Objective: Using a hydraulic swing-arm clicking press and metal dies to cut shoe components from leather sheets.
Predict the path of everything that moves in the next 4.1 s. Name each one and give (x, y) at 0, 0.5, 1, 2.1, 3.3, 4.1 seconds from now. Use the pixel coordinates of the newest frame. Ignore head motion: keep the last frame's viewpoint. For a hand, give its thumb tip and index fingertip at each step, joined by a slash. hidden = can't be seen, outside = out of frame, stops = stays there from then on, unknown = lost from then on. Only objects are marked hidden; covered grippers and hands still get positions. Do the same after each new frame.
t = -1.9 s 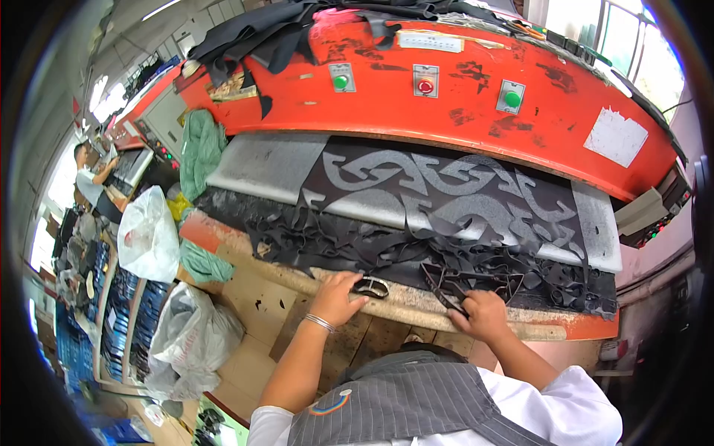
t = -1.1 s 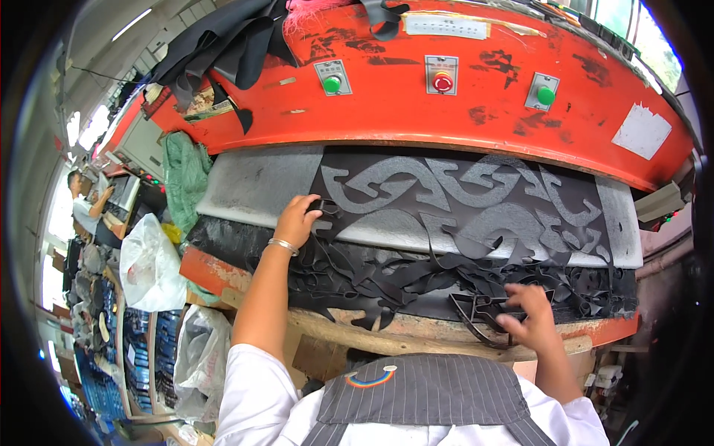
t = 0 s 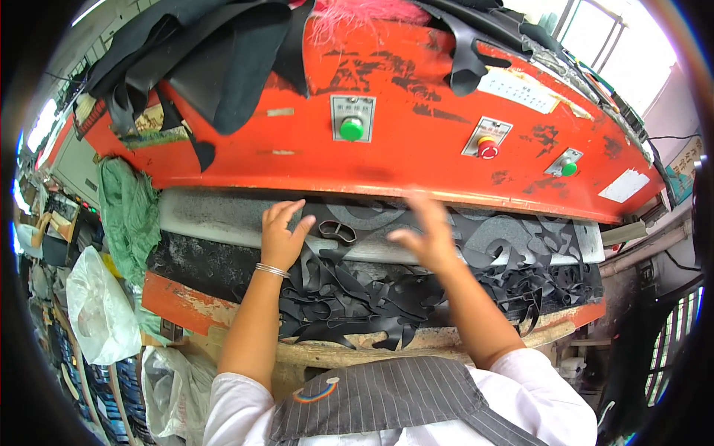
small metal cutting die: (337, 232) hidden hidden (336, 197) hidden hidden
left hand: (315, 222)/(306, 207) (375, 215)/(356, 229) (351, 328)/(343, 331) (327, 248)/(327, 231) (372, 203)/(355, 212) (322, 311)/(311, 314)
right hand: (396, 235)/(412, 196) (583, 183)/(601, 185) (378, 225)/(387, 198) (332, 209)/(350, 191) (546, 176)/(577, 177) (294, 182)/(318, 177)

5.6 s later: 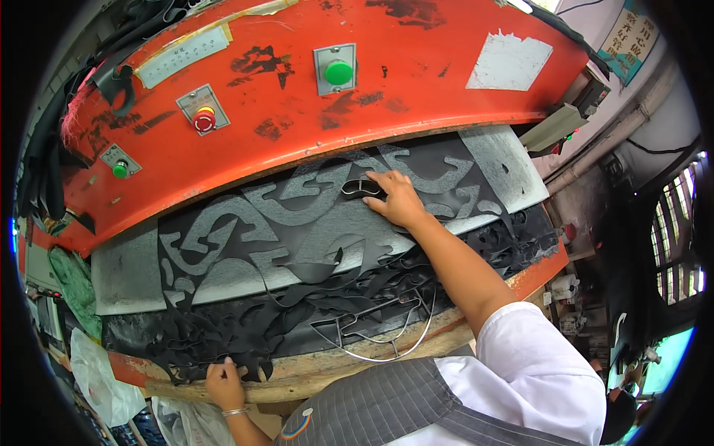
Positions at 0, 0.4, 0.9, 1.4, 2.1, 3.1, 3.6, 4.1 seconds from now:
small metal cutting die: (359, 187) (370, 193) hidden hidden (325, 173) (410, 161) (429, 162) hidden
left hand: (227, 358)/(229, 371) (123, 228)/(132, 231) (126, 225)/(132, 235) (290, 338)/(287, 338) (292, 346)/(286, 344) (303, 367)/(294, 369) (175, 262)/(183, 273) (206, 272)/(208, 288)
right hand: (368, 202)/(369, 172) (354, 138)/(372, 113) (359, 144)/(378, 135) (311, 350)/(305, 331) (327, 187)/(336, 164) (414, 181)/(415, 154) (406, 175)/(419, 143) (340, 198)/(353, 185)

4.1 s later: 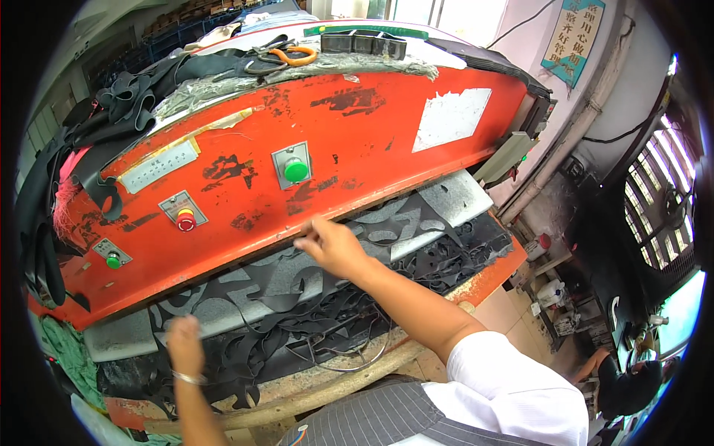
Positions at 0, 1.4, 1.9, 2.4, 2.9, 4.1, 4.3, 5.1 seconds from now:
small metal cutting die: hidden (395, 231) (428, 308) (428, 308) (428, 308) (428, 308) (428, 308) hidden
large curved metal cutting die: (346, 338) (346, 338) (346, 338) (346, 338) (346, 338) (346, 338) (359, 356) (221, 317)
black leather sheet: (296, 279) (294, 264) (300, 254) (287, 249) (294, 256) (285, 261) stops
left hand: (193, 321)/(196, 335) (167, 283)/(163, 287) (156, 270)/(143, 277) (145, 281)/(142, 289) (155, 316)/(152, 332) (259, 373)/(239, 366) (278, 405)/(253, 393) (215, 313)/(204, 299)
right hand: (300, 243)/(309, 231) (407, 242)/(411, 225) (429, 276)/(433, 257) (410, 187)/(429, 186) (434, 203)/(446, 204) (374, 319)/(357, 291) (410, 375)/(388, 355) (276, 347)/(272, 309)

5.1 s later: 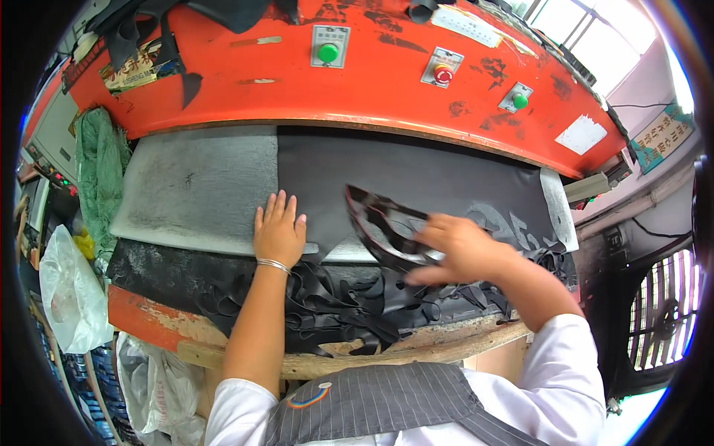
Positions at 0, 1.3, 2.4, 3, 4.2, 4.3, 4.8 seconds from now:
large curved metal cutting die: (396, 232) (329, 202) hidden (335, 198) (375, 186) (369, 184) (374, 181)
left hand: (301, 219)/(291, 199) (269, 197)/(265, 163) (327, 328)/(316, 332) (347, 352)/(332, 350) (310, 210)/(304, 194) (303, 207)/(299, 197) (294, 206)/(290, 202)
right hand: (417, 282)/(421, 242) (369, 227)/(382, 210) (436, 301)/(444, 277) (408, 332)/(406, 320) (408, 182)/(411, 182) (405, 182)/(409, 178) (411, 225)/(419, 192)

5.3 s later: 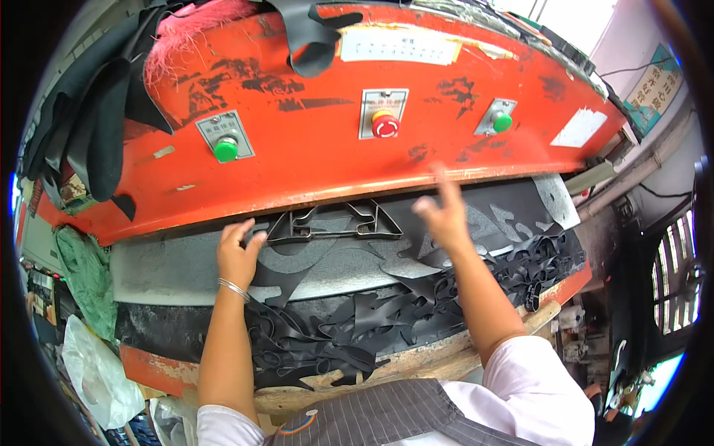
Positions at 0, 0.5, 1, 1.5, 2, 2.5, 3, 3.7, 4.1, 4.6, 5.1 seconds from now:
large curved metal cutting die: (332, 221) (332, 221) (332, 221) (332, 221) (351, 217) (340, 211) (402, 194) (395, 195) (401, 198) (405, 204) hidden
left hand: (262, 233)/(256, 229) (280, 249)/(269, 264) (335, 360)/(330, 359) (301, 254)/(294, 254) (304, 215)/(312, 201) (320, 310)/(275, 292) (378, 237)/(357, 219) (381, 247)/(372, 235) (395, 250)/(382, 236) (275, 187)/(278, 192) (213, 178)/(213, 195)
right hand: (420, 202)/(439, 169) (482, 178)/(520, 159) (372, 368)/(367, 353) (371, 384)/(361, 365) (342, 361)/(339, 331) (299, 311)/(357, 206) (414, 223)/(387, 192) (420, 219)/(425, 202) (430, 223)/(436, 207) (482, 152)/(497, 136) (492, 154)/(501, 155)

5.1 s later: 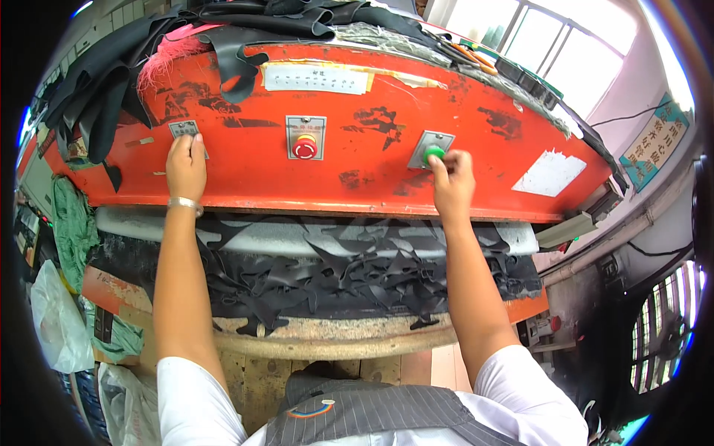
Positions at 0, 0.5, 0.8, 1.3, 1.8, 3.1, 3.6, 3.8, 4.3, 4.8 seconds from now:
large curved metal cutting die: hidden hidden hidden (340, 187) (314, 202) (389, 213) (357, 182) (360, 183) (367, 181) (369, 181)
left hand: (199, 136)/(196, 151) (329, 334)/(322, 331) (332, 323)/(321, 323) (348, 323)/(346, 323) (268, 231)/(297, 221) (209, 292)/(213, 307) (298, 215)/(293, 205) (302, 203)/(297, 193) stops
right hand: (433, 159)/(444, 163) (357, 353)/(355, 326) (362, 336)/(359, 321) (330, 226)/(332, 195) (300, 252)/(310, 236) (408, 198)/(413, 189) (378, 176)/(386, 178) (383, 176)/(392, 174) (403, 213)/(410, 188) (403, 216)/(410, 191)

